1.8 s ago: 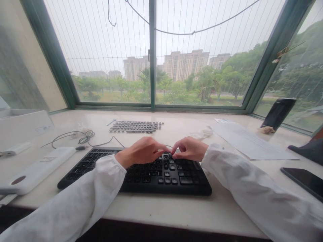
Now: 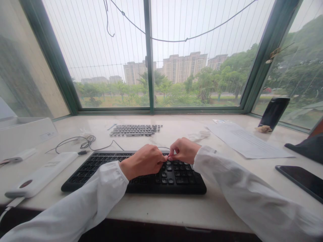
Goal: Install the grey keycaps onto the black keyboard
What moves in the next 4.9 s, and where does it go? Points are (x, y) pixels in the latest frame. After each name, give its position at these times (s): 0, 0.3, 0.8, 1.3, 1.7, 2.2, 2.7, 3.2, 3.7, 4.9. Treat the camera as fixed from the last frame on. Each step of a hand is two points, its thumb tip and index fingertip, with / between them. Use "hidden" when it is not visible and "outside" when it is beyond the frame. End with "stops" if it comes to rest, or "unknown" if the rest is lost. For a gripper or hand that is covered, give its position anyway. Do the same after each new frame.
left hand: (161, 161)/(158, 165) (162, 161)/(159, 166) (155, 146)/(163, 147) (154, 145)/(162, 147) (154, 145)/(162, 147) (155, 146)/(162, 148) (155, 146)/(161, 148) (152, 143)/(158, 144) (154, 126)/(151, 127) (148, 137)/(147, 137)
right hand: (169, 159)/(170, 158) (170, 159)/(170, 159) (170, 151)/(169, 152) (168, 162)/(167, 162) (168, 161)/(167, 161) (167, 160)/(166, 159) (166, 162)/(166, 161) (168, 153)/(168, 152) (174, 141)/(174, 142) (163, 126)/(164, 124)

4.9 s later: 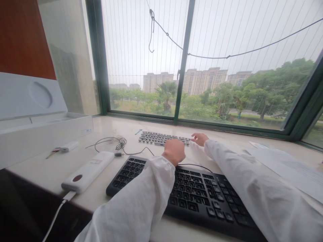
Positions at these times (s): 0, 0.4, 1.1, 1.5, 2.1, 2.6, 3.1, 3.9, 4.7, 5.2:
grey keycap: (191, 139) (193, 138) (213, 171) (210, 174) (209, 176) (210, 178) hidden hidden hidden hidden
left hand: (183, 151)/(180, 150) (185, 149)/(181, 149) (214, 171)/(213, 170) (211, 174)/(211, 174) (207, 175)/(208, 180) (208, 177)/(208, 181) (208, 177)/(208, 179) (189, 150)/(187, 153) (181, 149)/(179, 145) (180, 148)/(180, 146)
right hand: (191, 139)/(192, 137) (193, 137)/(193, 138) (216, 173)/(212, 173) (215, 176)/(210, 175) (215, 176)/(211, 176) (213, 174)/(212, 175) (212, 175)/(214, 177) (213, 173)/(213, 177) (215, 167)/(216, 170) (201, 150)/(202, 151)

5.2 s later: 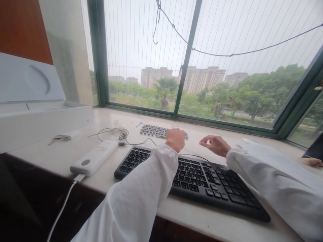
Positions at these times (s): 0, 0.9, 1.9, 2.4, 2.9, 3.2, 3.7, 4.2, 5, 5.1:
grey keycap: hidden hidden (216, 164) (208, 173) (207, 172) (208, 173) stops
left hand: (181, 141)/(181, 139) (184, 139)/(183, 137) (218, 170)/(218, 164) (213, 179)/(207, 173) (214, 180)/(205, 174) (213, 181)/(208, 174) (212, 179)/(206, 174) (214, 176)/(207, 171) (215, 179)/(208, 173) (214, 179)/(207, 173)
right hand: (200, 143)/(200, 144) (187, 136)/(190, 136) (219, 165)/(231, 175) (211, 162)/(212, 164) (212, 170)/(211, 171) (214, 173)/(211, 173) (214, 173)/(208, 171) (214, 170)/(212, 174) (214, 172)/(210, 173) (214, 174)/(210, 173)

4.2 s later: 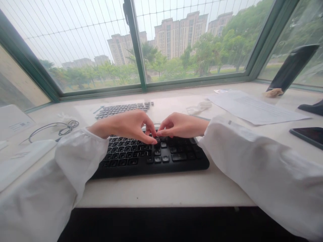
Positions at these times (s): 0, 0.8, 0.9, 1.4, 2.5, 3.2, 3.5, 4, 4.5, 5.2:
left hand: (154, 142)/(154, 139) (155, 145)/(155, 140) (155, 145)/(154, 141) (155, 145)/(152, 144) (154, 149)/(153, 143) (155, 149)/(152, 145) (155, 149)/(150, 145) (155, 140)/(152, 138) (143, 115)/(140, 118) (140, 114)/(137, 115)
right hand: (157, 136)/(162, 139) (156, 138)/(160, 139) (157, 139)/(160, 139) (156, 142)/(161, 140) (158, 147)/(161, 143) (157, 147)/(167, 147) (157, 147)/(166, 147) (157, 141)/(161, 142) (158, 137)/(156, 142) (157, 138)/(157, 142)

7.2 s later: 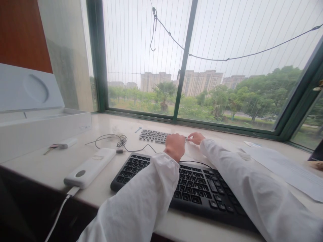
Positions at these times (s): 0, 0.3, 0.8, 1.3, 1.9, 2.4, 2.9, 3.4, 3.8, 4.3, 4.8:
grey keycap: (187, 139) (189, 138) (208, 160) (210, 175) stops
left hand: (183, 145)/(181, 143) (184, 145)/(182, 143) (206, 158)/(202, 157) (211, 174)/(209, 170) (211, 178)/(210, 173) (210, 178)/(210, 175) (212, 177)/(205, 171) (215, 178)/(207, 173) (215, 179)/(206, 174) (215, 178)/(206, 174) (213, 175)/(206, 170)
right hand: (188, 139)/(189, 138) (189, 139)/(191, 139) (212, 162)/(210, 163) (212, 177)/(210, 176) (214, 177)/(211, 176) (213, 178)/(211, 176) (214, 178)/(211, 176) (214, 177)/(212, 178) (214, 177)/(214, 180) (214, 176)/(214, 180) (214, 169)/(212, 171)

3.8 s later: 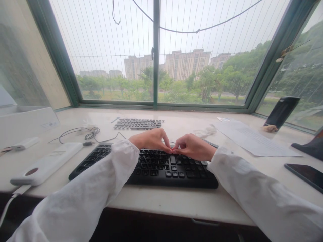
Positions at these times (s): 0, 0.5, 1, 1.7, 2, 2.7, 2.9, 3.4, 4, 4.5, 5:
left hand: (173, 153)/(170, 151) (174, 153)/(170, 151) (172, 150)/(170, 147) (167, 137)/(166, 136) (167, 137)/(165, 136) (157, 131)/(156, 132) (156, 131)/(155, 131) (154, 129)/(155, 128) (150, 131)/(152, 129) stops
right hand: (174, 152)/(176, 154) (175, 151)/(176, 154) (174, 145)/(175, 147) (173, 150)/(172, 152) (172, 154)/(172, 155) (172, 155)/(173, 155) (172, 155)/(172, 157) (172, 156)/(175, 158) (168, 122)/(169, 122) (164, 120)/(165, 119) (166, 120)/(167, 119)

